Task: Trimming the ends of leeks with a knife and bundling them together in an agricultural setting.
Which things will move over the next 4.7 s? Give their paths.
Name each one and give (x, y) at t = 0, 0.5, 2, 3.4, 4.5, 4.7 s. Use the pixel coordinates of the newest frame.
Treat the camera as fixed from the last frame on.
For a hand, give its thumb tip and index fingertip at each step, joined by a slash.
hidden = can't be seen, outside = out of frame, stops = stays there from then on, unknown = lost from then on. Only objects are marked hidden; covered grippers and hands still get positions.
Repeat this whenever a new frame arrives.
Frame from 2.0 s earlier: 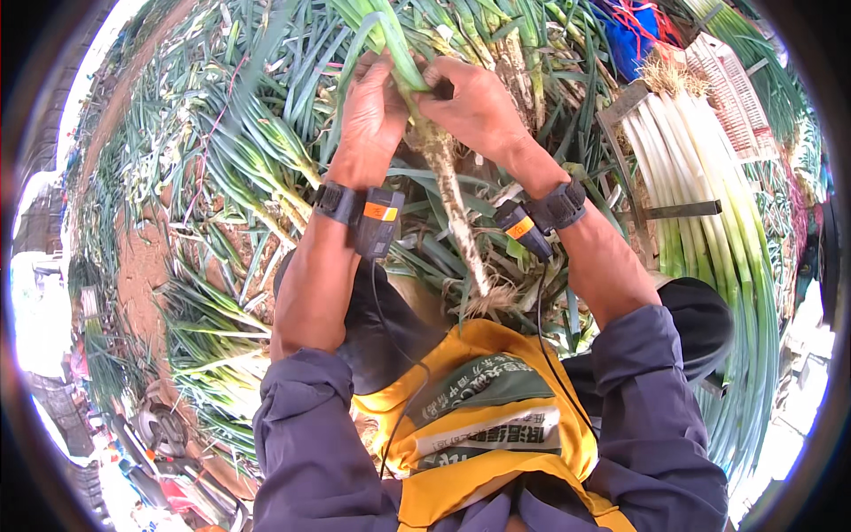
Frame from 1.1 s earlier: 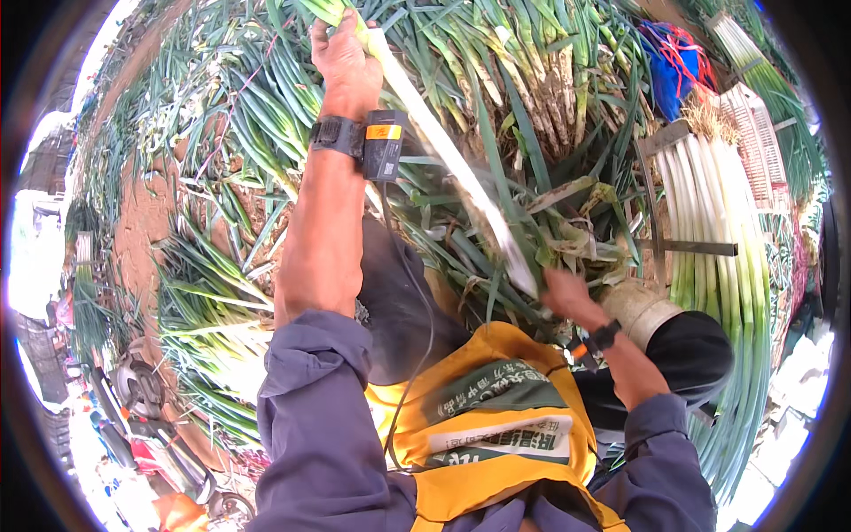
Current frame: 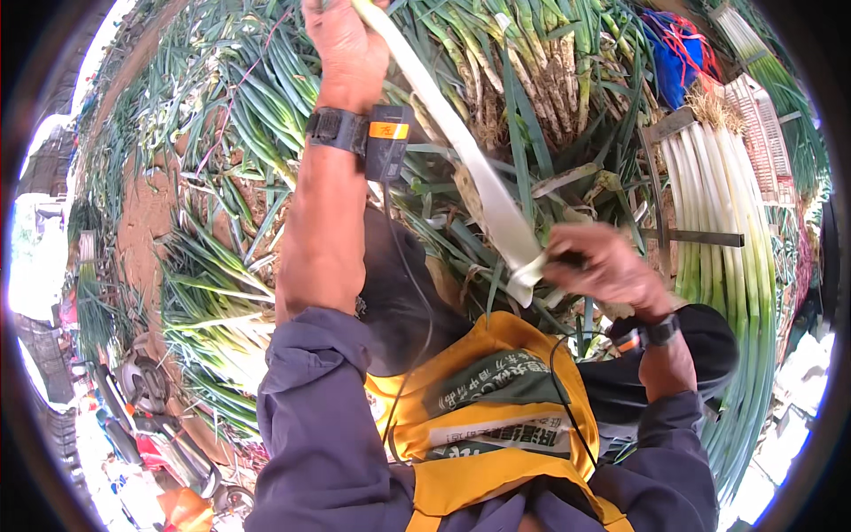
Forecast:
large leek with long white stalk: (415, 72) (416, 50) (430, 83) (358, 78) (413, 39) (391, 41)
left hand: outside outside outside (245, 65)/(273, 55) (316, 21)/(334, 20) (288, 14)/(310, 10)
right hand: (549, 272)/(551, 269) (499, 140)/(506, 119) (503, 161)/(502, 151) (689, 244)/(669, 236) (572, 250)/(572, 236) (538, 200)/(538, 182)

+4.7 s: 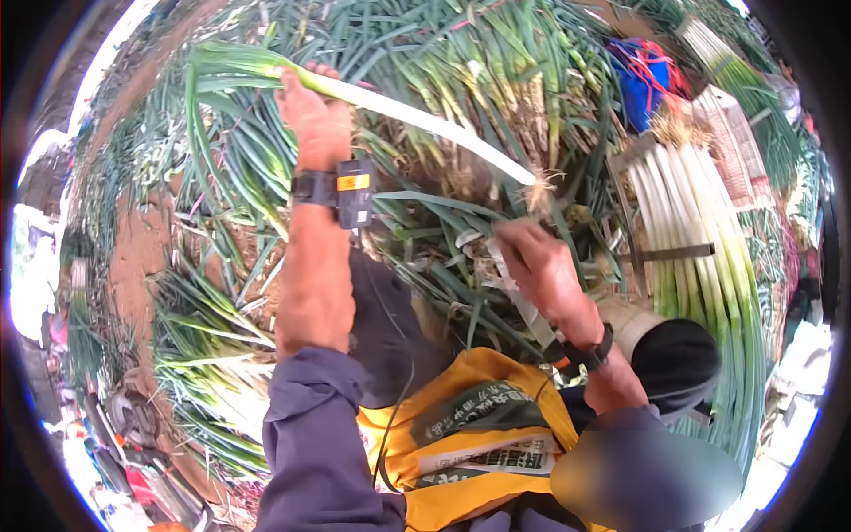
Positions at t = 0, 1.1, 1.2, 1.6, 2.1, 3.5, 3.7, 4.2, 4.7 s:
large leek with long white stalk: (370, 100) (353, 109) (370, 98) (535, 88) hidden (751, 252) (750, 254) (740, 245) (740, 245)
left hand: (279, 74)/(298, 70) (265, 88)/(290, 82) (274, 82)/(302, 74) (425, 46)/(457, 30) (584, 134)/(584, 138) (705, 198)/(705, 191) (704, 201)/(707, 194) (707, 212)/(712, 203) (604, 251)/(603, 242)
right hand: (504, 240)/(502, 223) (680, 222)/(673, 204) (551, 260)/(536, 233) (545, 64)/(524, 76) unknown

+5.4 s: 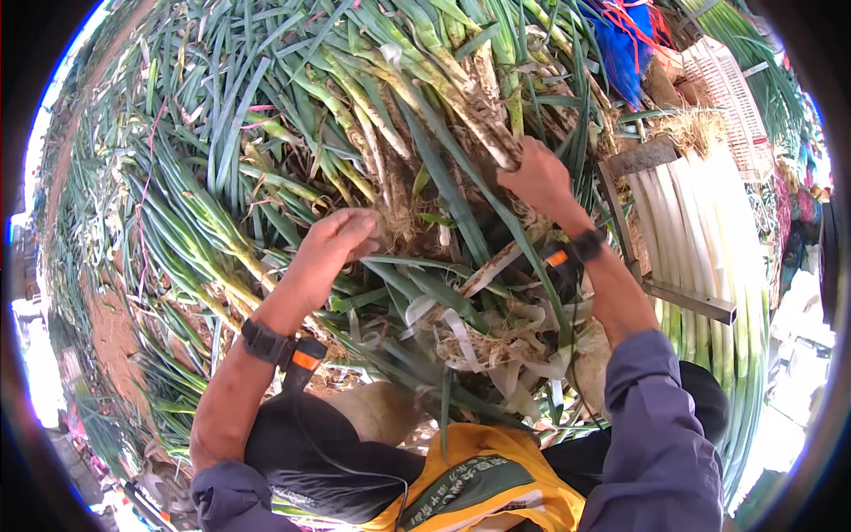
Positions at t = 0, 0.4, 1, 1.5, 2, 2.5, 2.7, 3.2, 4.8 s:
bunch of muddy leeks: (445, 77) (406, 232) (171, 222) (231, 253) (223, 250) stops
unpeeled leek with pale stalk: hidden hidden (405, 87) (405, 87) (387, 85) (314, 235) (285, 264) (152, 292) (200, 368)
left hand: (364, 217)/(374, 217) (377, 161)/(421, 184) (152, 218)/(173, 201) (240, 249)/(242, 248) (307, 227)/(317, 226) (285, 179)/(324, 188) (265, 178)/(292, 166) (139, 261)/(139, 245) (274, 190)/(306, 181)
right hand: (498, 180)/(517, 160) (456, 394)/(474, 357) (297, 372)/(310, 338) (442, 173)/(441, 166) (443, 159)/(452, 148) (384, 396)/(399, 363) (390, 404)/(394, 371) (413, 248)/(425, 251) (494, 456)/(476, 417)

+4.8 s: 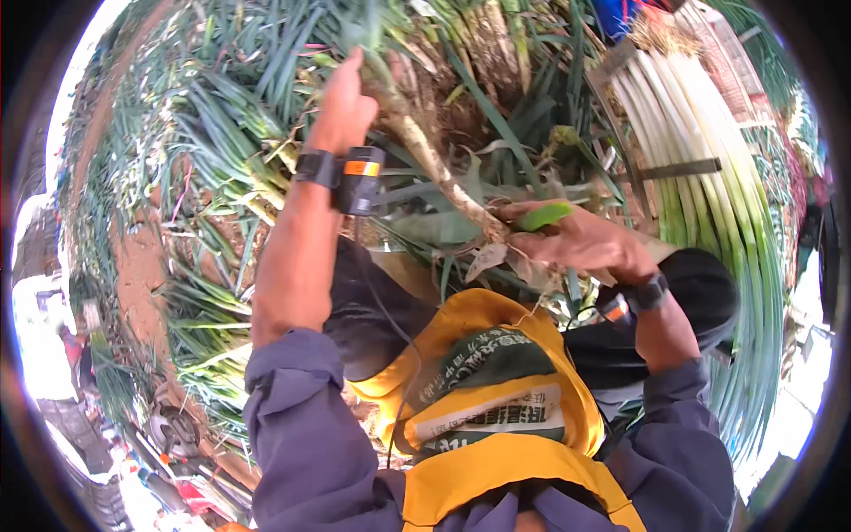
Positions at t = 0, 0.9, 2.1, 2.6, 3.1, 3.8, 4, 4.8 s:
slender leek with curved stalk: (392, 106) (402, 80) (343, 62) (359, 61) (373, 59) (379, 60) (373, 60) (332, 72)
left hand: (359, 48)/(379, 48) (361, 25)/(375, 12) (296, 31)/(325, 17) (303, 15)/outside (331, 14)/outside (341, 10)/(339, 6) (342, 7)/(344, 6) (245, 27)/(257, 29)
right hand: (515, 251)/(497, 226) (445, 80)/(448, 82) (412, 28)/(402, 35) (454, 103)/(454, 76) (391, 89)/(402, 78) (392, 88)/(412, 67) (390, 93)/(402, 77) (491, 239)/(494, 227)

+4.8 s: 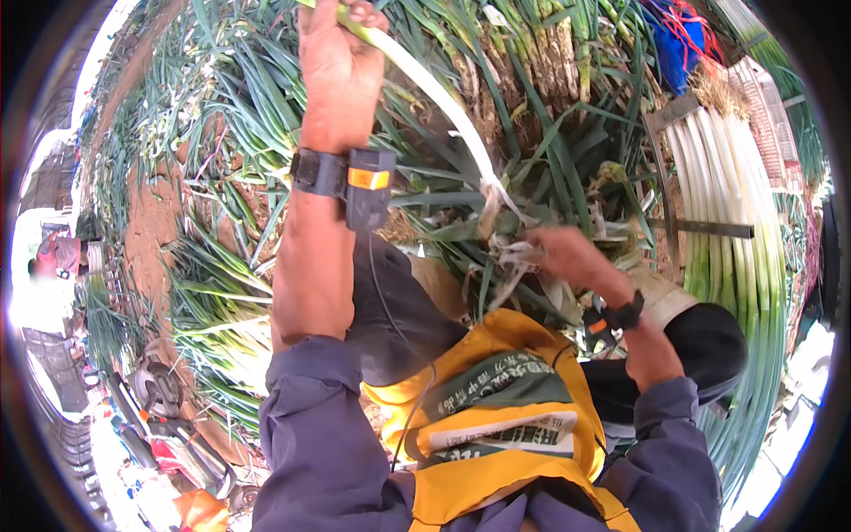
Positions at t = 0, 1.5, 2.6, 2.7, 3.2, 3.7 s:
slender leek with curved stalk: (402, 59) (347, 56) (362, 52) (377, 43) (399, 29) (467, 45)
left hand: outside (221, 51)/(241, 34) (292, 4)/(286, 2) outside outside outside
right hand: (527, 259)/(530, 248) (531, 164)/(524, 143) (473, 128)/(477, 119) (455, 118)/(460, 112) (578, 127)/(572, 125) (483, 55)/(481, 47)

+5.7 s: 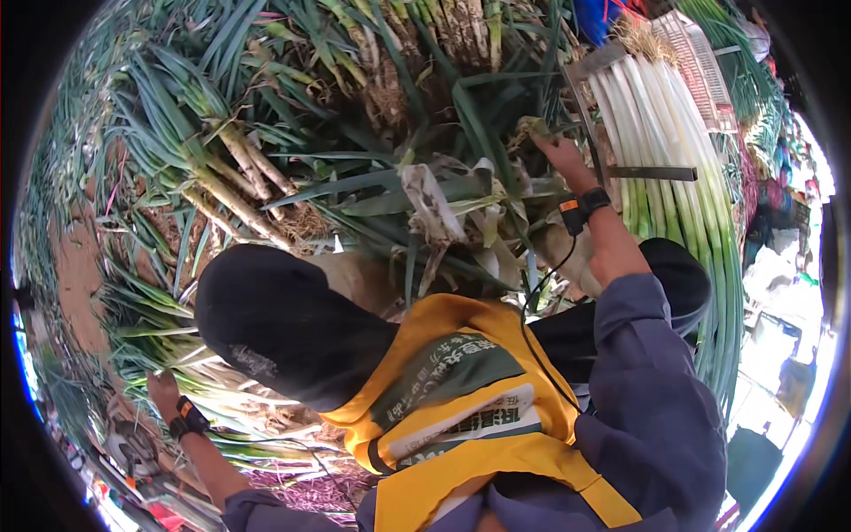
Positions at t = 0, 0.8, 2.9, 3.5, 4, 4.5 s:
heap of leek leaves and peelings: (445, 206) (475, 198) hidden hidden hidden hidden
small clump of leftover leaf scraps: hidden hidden (423, 202) (423, 202) (429, 217) (402, 218)
left hand: (150, 363)/(149, 360) (422, 253)/(410, 248) unknown
right hand: (536, 133)/(542, 142) (513, 151)/(528, 159) unknown

